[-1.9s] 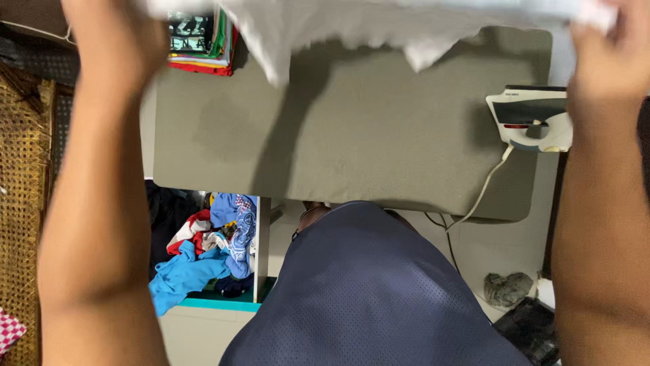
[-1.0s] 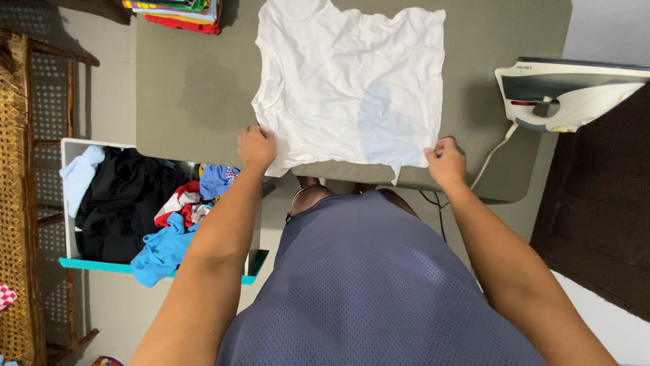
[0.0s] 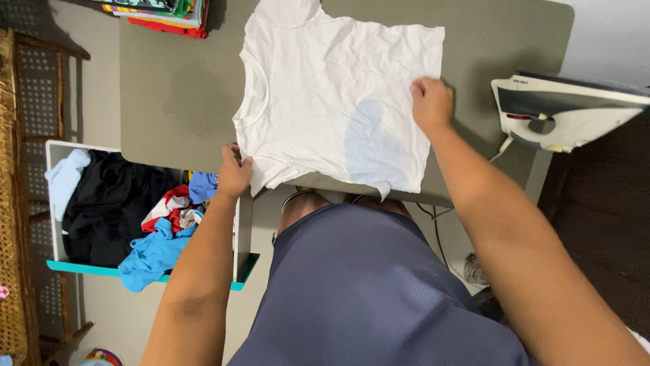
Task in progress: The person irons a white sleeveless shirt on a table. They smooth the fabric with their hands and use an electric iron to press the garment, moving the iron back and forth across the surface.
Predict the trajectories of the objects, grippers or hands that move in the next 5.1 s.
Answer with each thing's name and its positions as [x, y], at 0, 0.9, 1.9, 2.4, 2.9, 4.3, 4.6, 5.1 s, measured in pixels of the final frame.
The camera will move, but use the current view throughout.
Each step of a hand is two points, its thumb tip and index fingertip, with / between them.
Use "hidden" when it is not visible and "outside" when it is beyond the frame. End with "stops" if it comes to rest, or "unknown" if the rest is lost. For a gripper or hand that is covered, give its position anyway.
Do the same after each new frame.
white shirt with pale blue patch: [337, 104] [336, 98] [319, 101] [320, 103] [325, 101] [316, 108] stops
white and grey electric iron: [561, 112] [561, 112] [550, 75] [397, 146] [288, 143] [315, 157] [370, 160] [378, 161]
left hand: [249, 158]/[235, 148] [249, 160]/[235, 148] [243, 169]/[238, 167] [245, 171]/[236, 167] [244, 176]/[239, 172] [241, 182]/[230, 173] [339, 203]/[339, 180] [384, 206]/[390, 185]
right hand: [412, 87]/[415, 86] [436, 137]/[441, 148] [541, 112]/[578, 89] [403, 152]/[419, 128] [285, 145]/[300, 126] [320, 163]/[325, 135] [375, 170]/[382, 141] [385, 171]/[395, 146]

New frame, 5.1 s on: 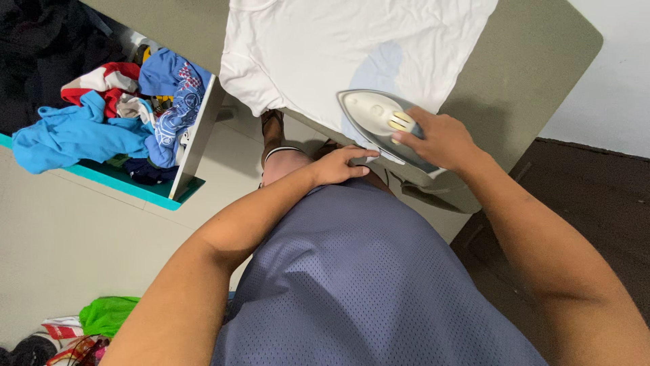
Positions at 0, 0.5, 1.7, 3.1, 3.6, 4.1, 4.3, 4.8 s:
white shirt with pale blue patch: [350, 46] [360, 48] [363, 40] [370, 38] [380, 53] [384, 51] [390, 47] [400, 50]
white and grey electric iron: [388, 125] [397, 136] [321, 88] [321, 85] [316, 83] [337, 94] [392, 118] [440, 144]
left hand: [366, 173]/[377, 155] [355, 175]/[358, 169] [243, 79]/[234, 81] [249, 20]/[238, 11] [261, 81]/[256, 82] [258, 81]/[254, 80] [259, 74]/[253, 73] [291, 41]/[270, 16]
right hand: [393, 137]/[407, 117] [403, 148]/[417, 127] [317, 92]/[335, 77] [322, 95]/[340, 82] [317, 90]/[336, 73] [343, 103]/[357, 85] [395, 130]/[410, 116] [443, 152]/[455, 148]

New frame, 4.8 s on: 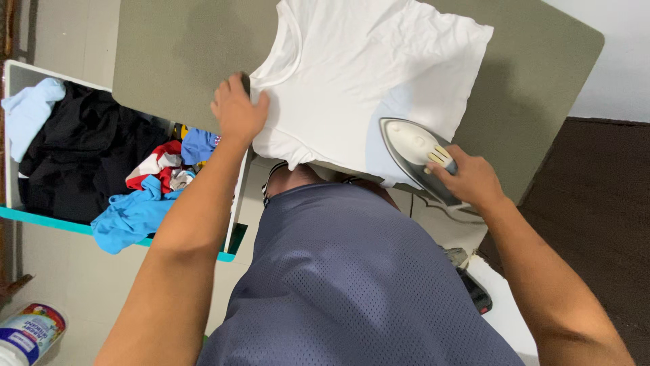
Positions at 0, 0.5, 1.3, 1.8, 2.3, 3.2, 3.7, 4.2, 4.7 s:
white shirt with pale blue patch: [366, 79] [375, 79] [381, 81] [382, 81] [384, 81] [371, 87] stops
white and grey electric iron: [427, 158] [353, 87] [365, 80] [344, 39] [357, 64] [336, 31] [349, 113] [304, 71] [292, 65]
left hand: [265, 97]/[242, 81] [265, 83]/[253, 83] [305, 7]/outside [299, 12]/[293, 8] outside [293, 51]/[280, 45] [279, 111]/[269, 101] [272, 110]/[267, 107] [267, 107]/[259, 104]
right hand: [430, 166]/[444, 157] [355, 92]/[375, 85] [367, 90]/[385, 85] [345, 40]/[365, 33] [359, 72]/[378, 72] [341, 32]/[360, 23] [355, 127]/[374, 111] [307, 76]/[328, 62] [294, 68]/[314, 50]

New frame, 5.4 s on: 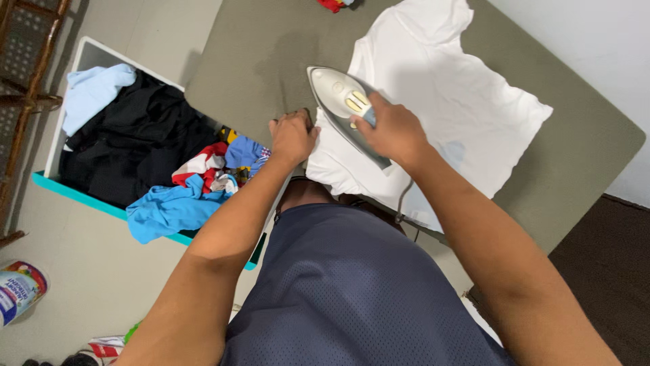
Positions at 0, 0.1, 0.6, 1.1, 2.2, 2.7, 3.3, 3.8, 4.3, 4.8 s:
white and grey electric iron: [349, 110] [353, 112] [361, 104] [466, 172] [481, 181] [497, 230] [476, 193] [496, 161] [517, 128] [530, 107]
left hand: [318, 130]/[307, 125] [319, 133]/[308, 126] [315, 130]/[311, 124] [288, 115]/[281, 109] [286, 102]/[268, 82] [482, 85]/[495, 68] [524, 83]/[531, 80] [527, 79]/[535, 64] [494, 53]/[501, 43] [492, 53]/[490, 41]
right hand: [354, 121]/[371, 105] [356, 120]/[374, 103] [364, 113]/[383, 97] [472, 179]/[486, 178] [483, 190]/[498, 180] [493, 241]/[499, 244] [474, 205]/[476, 209] [494, 169]/[495, 181] [519, 130]/[521, 145] [540, 104]/[553, 116]

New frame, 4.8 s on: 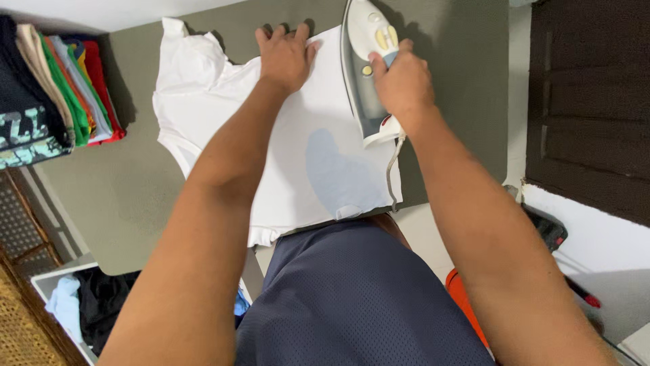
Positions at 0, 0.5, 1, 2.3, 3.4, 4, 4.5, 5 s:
white and grey electric iron: [374, 63] [400, 115] [376, 119] [386, 99] [338, 73] [351, 67] [351, 127] [265, 93]
left hand: [314, 45]/[304, 37] [269, 58]/[250, 47] [258, 60]/[248, 57] [238, 57]/[231, 50] [244, 108]/[219, 74] [231, 109]/[209, 78] [180, 76]/[179, 80] [180, 78]/[177, 78]
right hand: [373, 58]/[405, 45] [401, 122]/[422, 121] [377, 126]/[400, 120] [390, 111]/[412, 97] [340, 77]/[363, 62] [351, 74]/[380, 57] [355, 136]/[376, 116] [272, 99]/[288, 73]

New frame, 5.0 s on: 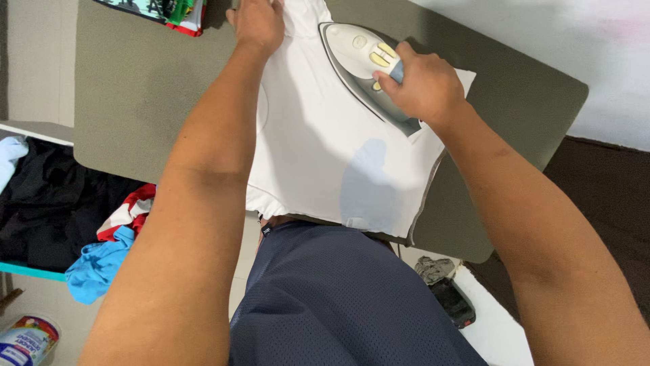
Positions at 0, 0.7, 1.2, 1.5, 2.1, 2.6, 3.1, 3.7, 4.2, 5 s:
white and grey electric iron: [372, 69] [453, 115] [353, 98] [338, 90] [407, 113] [414, 93] [493, 133] [379, 127] [283, 87] [450, 179]
left hand: [277, 3]/[271, 1] [284, 20]/[268, 10] [271, 24]/[264, 17] [269, 22]/[262, 17] [268, 25]/[261, 17] [266, 26]/[256, 26] [254, 52]/[235, 30] [240, 68]/[227, 63] [235, 74]/[227, 65] [233, 89]/[214, 81]
right hand: [379, 78]/[402, 65] [459, 128]/[480, 116] [360, 111]/[380, 90] [349, 103]/[370, 79] [411, 126]/[433, 103] [419, 99]/[445, 77] [496, 146]/[521, 138] [384, 142]/[408, 126] [282, 95]/[309, 78] [456, 190]/[477, 183]

